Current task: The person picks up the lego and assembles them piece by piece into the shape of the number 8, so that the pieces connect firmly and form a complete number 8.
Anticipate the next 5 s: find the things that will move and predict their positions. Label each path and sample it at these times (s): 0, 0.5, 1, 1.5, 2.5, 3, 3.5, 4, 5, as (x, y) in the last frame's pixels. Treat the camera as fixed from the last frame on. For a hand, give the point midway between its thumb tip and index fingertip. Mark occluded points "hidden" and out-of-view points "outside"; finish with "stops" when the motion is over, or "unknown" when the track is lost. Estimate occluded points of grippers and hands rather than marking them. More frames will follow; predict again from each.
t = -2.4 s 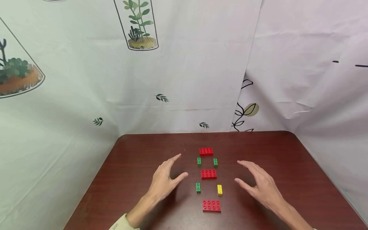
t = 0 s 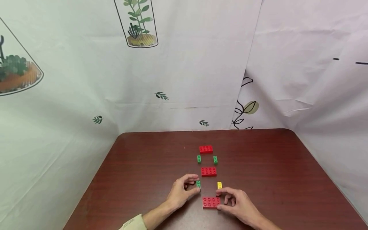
small green lego brick: (198, 185) (198, 185) (199, 185) (199, 185) (199, 186) (199, 187) (202, 191) (204, 196) (204, 199)
left hand: (197, 185) (198, 187) (197, 188) (197, 189) (198, 189) (198, 190) (201, 194) (204, 199) (204, 202)

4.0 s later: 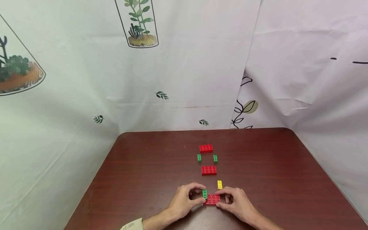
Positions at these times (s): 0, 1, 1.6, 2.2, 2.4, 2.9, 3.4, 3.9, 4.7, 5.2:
right hand: (213, 202) (213, 202) (213, 202) (213, 202) (213, 202) (213, 202) (213, 203) (216, 200) (219, 187) (217, 186)

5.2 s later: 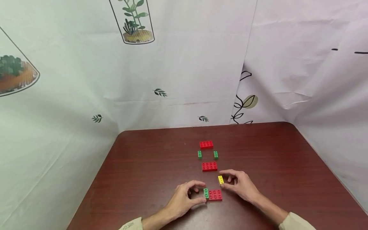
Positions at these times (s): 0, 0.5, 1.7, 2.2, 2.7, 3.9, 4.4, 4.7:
small yellow lego brick: (221, 180) (220, 180) (222, 179) (223, 179) (223, 181) (220, 191) stops
right hand: (218, 182) (218, 183) (219, 182) (221, 182) (221, 184) (218, 195) stops

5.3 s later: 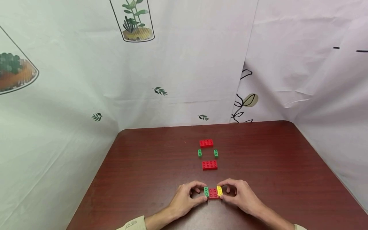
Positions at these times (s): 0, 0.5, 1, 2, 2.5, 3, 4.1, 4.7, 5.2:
left hand: (205, 196) (205, 196) (205, 196) (205, 196) (204, 190) (203, 171) (203, 165) stops

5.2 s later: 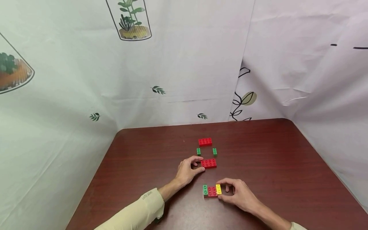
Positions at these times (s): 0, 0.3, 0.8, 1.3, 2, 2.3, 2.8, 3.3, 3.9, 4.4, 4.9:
red 2x4 lego brick: (209, 164) (208, 164) (209, 164) (208, 164) (210, 166) (211, 171) (212, 181) (212, 187) stops
left hand: (202, 166) (202, 166) (202, 166) (202, 166) (203, 168) (204, 173) (204, 183) (205, 189) stops

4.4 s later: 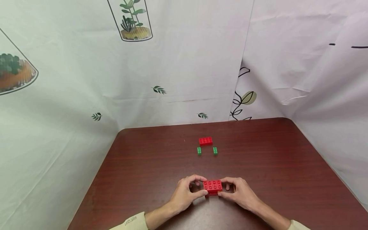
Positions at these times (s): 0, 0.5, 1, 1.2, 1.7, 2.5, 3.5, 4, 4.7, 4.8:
left hand: (205, 190) (206, 190) (206, 190) (206, 190) (206, 190) (206, 190) (203, 180) (196, 156) (195, 150) (195, 149)

